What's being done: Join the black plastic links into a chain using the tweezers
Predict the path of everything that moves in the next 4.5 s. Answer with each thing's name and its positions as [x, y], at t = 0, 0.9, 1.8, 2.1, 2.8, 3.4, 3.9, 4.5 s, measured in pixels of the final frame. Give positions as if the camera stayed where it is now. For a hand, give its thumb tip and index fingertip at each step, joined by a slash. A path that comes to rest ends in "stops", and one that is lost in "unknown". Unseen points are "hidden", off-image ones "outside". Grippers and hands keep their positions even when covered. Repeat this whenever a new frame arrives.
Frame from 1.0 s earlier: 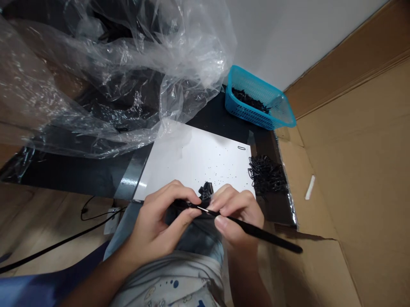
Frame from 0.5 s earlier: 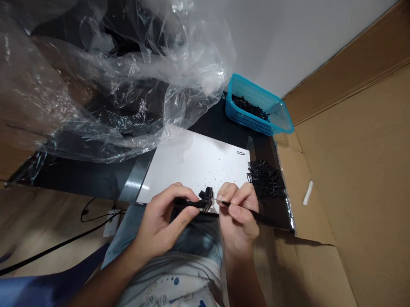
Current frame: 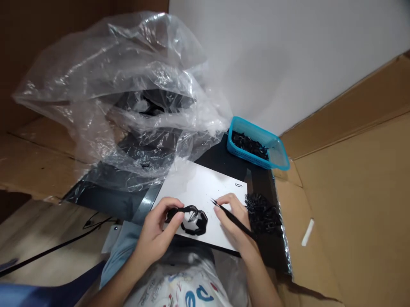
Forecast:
black tweezers: [234, 219] [281, 247] [258, 222] [278, 248] [278, 251] [273, 236] [241, 201] [224, 183]
black plastic link chain: [190, 217] [195, 224] [197, 230] [194, 230] [194, 232] [197, 235] [199, 234] [177, 224]
left hand: [180, 210]/[182, 208] [198, 221]/[201, 218] [200, 227]/[202, 225] [200, 227]/[201, 225] [200, 232]/[201, 229] [201, 234]/[203, 231] [199, 232]/[200, 229] [174, 218]/[175, 211]
right hand: [218, 205]/[217, 207] [229, 236]/[232, 243] [230, 227]/[235, 227] [229, 239]/[235, 248] [230, 243]/[234, 261] [231, 240]/[237, 251] unknown

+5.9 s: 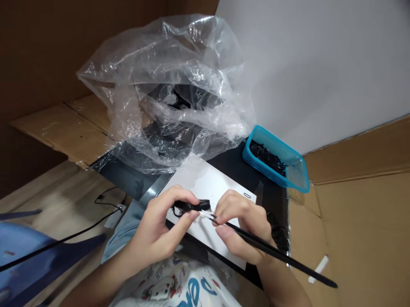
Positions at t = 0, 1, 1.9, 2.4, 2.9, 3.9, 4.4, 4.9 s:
black tweezers: [268, 249] [255, 216] [278, 258] [262, 227] [237, 209] [273, 257] [234, 216] [273, 256]
black plastic link chain: [192, 206] [193, 212] [194, 214] [193, 214] [196, 219] [189, 216] [195, 223] [190, 218]
left hand: [194, 210]/[198, 204] [196, 215]/[199, 213] [197, 219]/[200, 216] [197, 218]/[201, 218] [203, 222]/[202, 222] [196, 219]/[203, 215] [205, 222]/[206, 222] [196, 217]/[200, 217]
right hand: [219, 227]/[217, 228] [216, 217]/[221, 213] [220, 233]/[218, 231] [217, 223]/[218, 219] [226, 211]/[230, 213] [220, 234]/[215, 233] [220, 217]/[223, 217] [224, 236]/[221, 233]

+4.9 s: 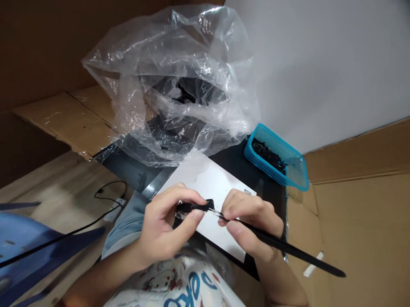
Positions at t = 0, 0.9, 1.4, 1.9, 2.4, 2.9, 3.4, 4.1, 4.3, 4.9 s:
black tweezers: [277, 243] [250, 210] [241, 215] [239, 213] [280, 239] [237, 191] [263, 206] [273, 244] [272, 243] [259, 222]
black plastic link chain: [195, 207] [203, 219] [208, 229] [205, 223] [194, 199] [197, 195] [205, 195] [196, 202] [196, 203] [196, 208]
left hand: [201, 207]/[205, 206] [208, 218]/[211, 220] [212, 226]/[213, 229] [208, 222]/[207, 222] [203, 199]/[208, 197] [206, 194]/[201, 185] [200, 190]/[200, 190] [203, 205]/[205, 200] [203, 206]/[206, 201] [205, 211]/[205, 209]
right hand: [228, 225]/[226, 221] [230, 218]/[233, 216] [232, 223]/[232, 219] [234, 218]/[237, 219] [229, 216]/[226, 218] [212, 191]/[214, 182] [227, 189]/[232, 183] [220, 219]/[222, 212] [218, 218]/[220, 211] [227, 214]/[235, 211]

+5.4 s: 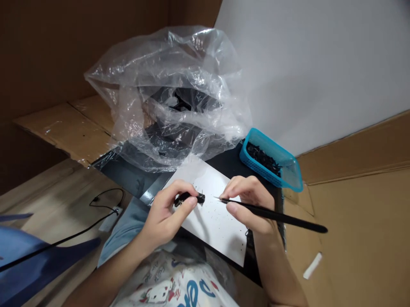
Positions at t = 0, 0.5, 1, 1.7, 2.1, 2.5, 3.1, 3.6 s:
black tweezers: [270, 214] [245, 199] [279, 237] [268, 234] [275, 249] [272, 254] [259, 247] [266, 251]
black plastic link chain: [191, 199] [201, 206] [201, 202] [200, 205] [201, 211] [203, 216] [202, 219] [200, 220]
left hand: [195, 197]/[196, 197] [205, 201]/[202, 211] [203, 205]/[204, 203] [201, 207]/[200, 207] [196, 210]/[196, 210] [197, 215]/[198, 216] stops
right hand: [225, 207]/[229, 201] [217, 205]/[219, 204] [231, 224]/[233, 222] [227, 222]/[230, 221] [232, 226]/[235, 228] [229, 237]/[230, 243] [225, 232]/[226, 239] [231, 232]/[231, 244]

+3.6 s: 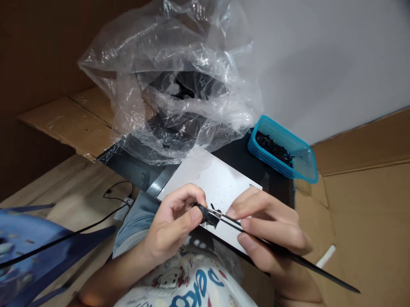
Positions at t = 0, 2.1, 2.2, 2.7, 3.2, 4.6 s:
black tweezers: [283, 252] [299, 262] [299, 261] [294, 248] [285, 229] [279, 240]
black plastic link chain: [206, 215] [208, 205] [208, 204] [207, 202] [207, 201] [202, 200]
left hand: [203, 210]/[202, 213] [205, 204]/[206, 203] [203, 203]/[205, 201] [204, 205]/[207, 202] [201, 204]/[204, 203] [198, 205]/[198, 203]
right hand: [241, 228]/[242, 243] [245, 229]/[241, 242] [244, 228]/[241, 241] [239, 223]/[236, 232] [236, 217]/[237, 216] [233, 226]/[233, 227]

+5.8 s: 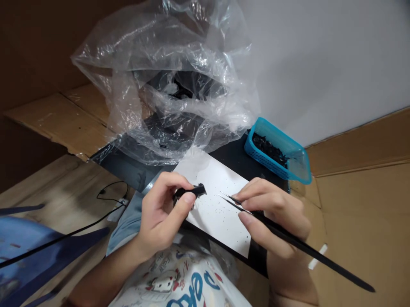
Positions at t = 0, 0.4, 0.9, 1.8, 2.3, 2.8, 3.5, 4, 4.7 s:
black tweezers: [297, 243] [294, 240] [288, 237] [291, 233] [284, 234] [257, 209] [270, 221] [259, 205] [261, 197]
black plastic link chain: [192, 193] [200, 185] [204, 187] [211, 228] [203, 233] [204, 226] [199, 217] [198, 208] [197, 203]
left hand: [192, 193]/[193, 190] [209, 183]/[209, 184] [208, 185]/[208, 185] [222, 213]/[218, 222] [222, 217]/[218, 228] [219, 210]/[212, 220] [210, 199]/[205, 209] [210, 190]/[205, 197] [207, 185]/[203, 188]
right hand: [240, 214]/[242, 219] [241, 210]/[241, 219] [239, 212]/[241, 220] [250, 237]/[253, 238] [247, 246]/[249, 243] [237, 223]/[245, 214] [240, 223]/[248, 221] [238, 218]/[241, 205] [239, 212]/[241, 204]

